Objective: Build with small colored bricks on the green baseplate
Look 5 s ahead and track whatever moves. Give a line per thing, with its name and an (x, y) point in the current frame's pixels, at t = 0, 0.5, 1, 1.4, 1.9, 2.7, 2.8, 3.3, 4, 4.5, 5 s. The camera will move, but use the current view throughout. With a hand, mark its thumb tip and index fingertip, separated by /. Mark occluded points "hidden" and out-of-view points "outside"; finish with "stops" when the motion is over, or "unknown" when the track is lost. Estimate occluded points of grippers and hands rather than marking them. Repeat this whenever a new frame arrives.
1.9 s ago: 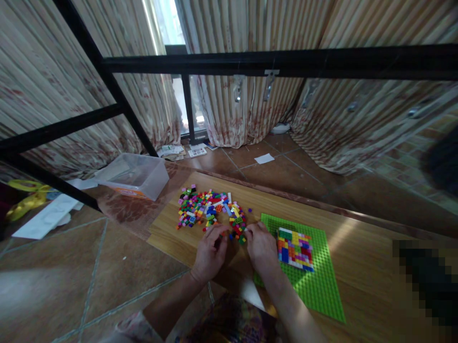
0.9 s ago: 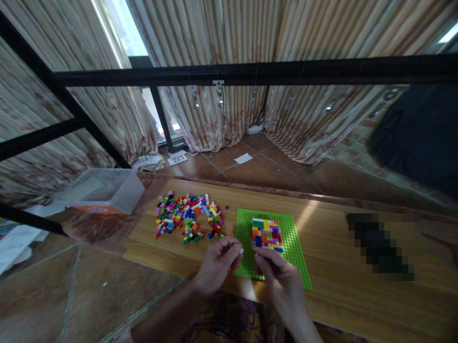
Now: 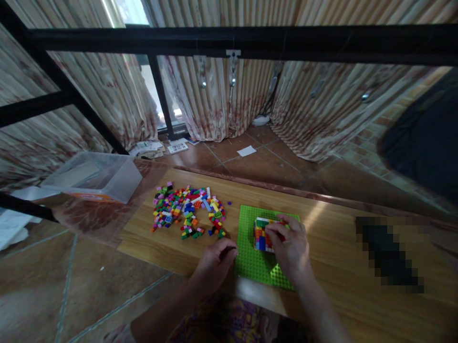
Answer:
tiny dark brick: hidden hidden hidden (257, 267) (263, 279) (268, 231) (265, 229) (264, 227) hidden hidden hidden
left hand: (236, 252)/(238, 254) (236, 252)/(238, 255) (240, 248)/(238, 248) (260, 271)/(256, 266) (265, 282)/(263, 283) (223, 244)/(227, 242) (223, 244)/(227, 245) (224, 243)/(229, 244) (228, 240)/(234, 235) (213, 236)/(219, 231) (217, 238)/(224, 235)
right hand: (271, 229)/(266, 230) (268, 226)/(270, 222) (280, 246)/(277, 239) (260, 275)/(258, 266) (267, 286)/(265, 278) (272, 238)/(267, 233) (270, 231)/(265, 228) (267, 229)/(265, 228) (269, 235)/(263, 230) (268, 240)/(263, 230) (269, 252)/(263, 239)

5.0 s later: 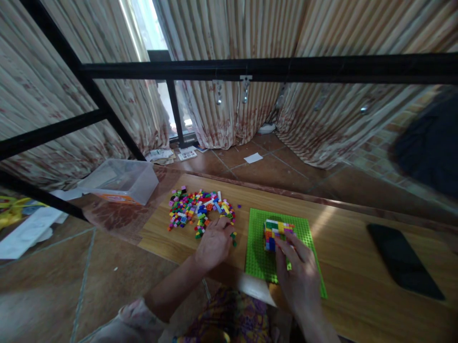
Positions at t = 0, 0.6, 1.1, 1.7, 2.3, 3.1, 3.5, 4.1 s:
small yellow brick: hidden hidden (238, 230) hidden hidden (257, 243) hidden hidden
left hand: (229, 238)/(235, 235) (223, 235)/(228, 230) (234, 236)/(238, 231) (241, 241)/(244, 238) (245, 240)/(242, 241) (236, 238)/(239, 239) (231, 236)/(238, 234) (253, 243)/(260, 234)
right hand: (279, 252)/(273, 239) (239, 245)/(234, 246) (258, 249)/(249, 244) (245, 236)/(240, 235) (247, 243)/(242, 242) (260, 245)/(260, 243) (273, 250)/(268, 244) (277, 230)/(274, 228)

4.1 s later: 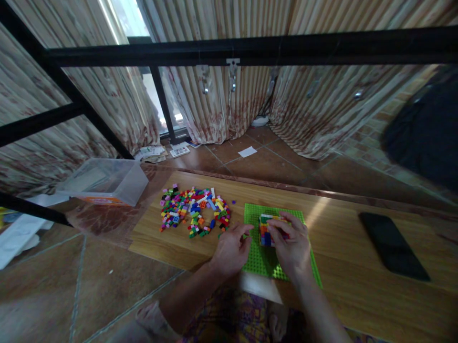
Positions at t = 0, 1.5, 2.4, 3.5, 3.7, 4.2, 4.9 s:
small purple brick: (234, 202) (234, 202) (233, 203) (263, 220) (264, 221) (264, 221) hidden
left hand: (248, 239)/(255, 230) (259, 240)/(266, 227) (230, 209)/(235, 205) (259, 223)/(264, 215) (259, 223)/(263, 212) (259, 223)/(264, 210) (260, 219)/(259, 210)
right hand: (272, 225)/(269, 223) (268, 218)/(272, 214) (284, 225)/(284, 219) (313, 257)/(309, 252) (312, 257)/(307, 252) stops

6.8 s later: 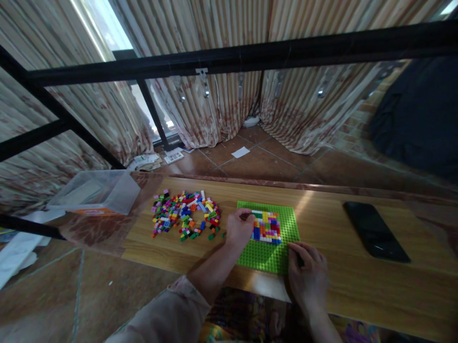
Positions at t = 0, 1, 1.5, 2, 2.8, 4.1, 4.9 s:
long light blue brick: hidden (199, 210) (199, 210) (199, 210) (197, 210) (264, 230) (263, 234)
left hand: (251, 216)/(252, 212) (218, 270)/(225, 261) (188, 247)/(193, 236) (157, 227)/(159, 220) (160, 224)/(163, 219) (252, 240)/(260, 227) (254, 243)/(263, 229)
right hand: (291, 250)/(288, 246) (292, 255)/(288, 248) (293, 261)/(291, 253) (242, 247)/(236, 238) (201, 213)/(201, 212) (265, 239)/(266, 235) (269, 231)/(268, 229)

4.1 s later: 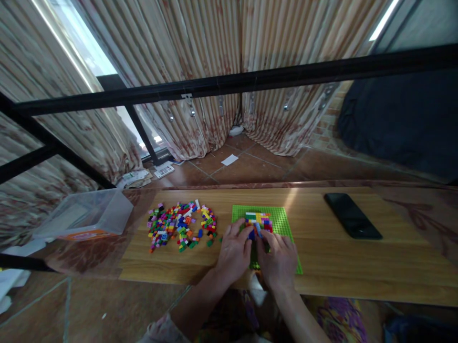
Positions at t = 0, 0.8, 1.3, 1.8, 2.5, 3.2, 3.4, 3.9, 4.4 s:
left hand: (248, 241)/(255, 227) (251, 243)/(257, 228) (254, 252)/(259, 234) (252, 253)/(259, 234) (253, 253)/(259, 234) (198, 252)/(202, 236) (155, 246)/(155, 234) (149, 241)/(151, 232) (149, 242)/(151, 234)
right hand: (260, 237)/(260, 234) (262, 229)/(261, 228) (263, 227)/(261, 229) (259, 228)/(260, 228) (260, 227)/(258, 230) (261, 228)/(260, 230) (232, 227)/(231, 224) (197, 199)/(200, 203) (194, 207)/(195, 213)

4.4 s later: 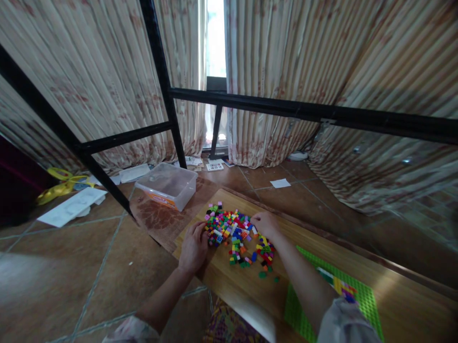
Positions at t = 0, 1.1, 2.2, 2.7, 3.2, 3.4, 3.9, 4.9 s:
red brick: hidden hidden hidden (274, 242) (347, 300) (347, 297) (345, 293) (344, 298)
right hand: (252, 220)/(250, 226) (260, 245)/(251, 247) (239, 227)/(236, 230) (280, 250)/(270, 237) (351, 309)/(344, 298) (354, 305)/(344, 295) (349, 301)/(338, 294) (345, 305)/(341, 296)

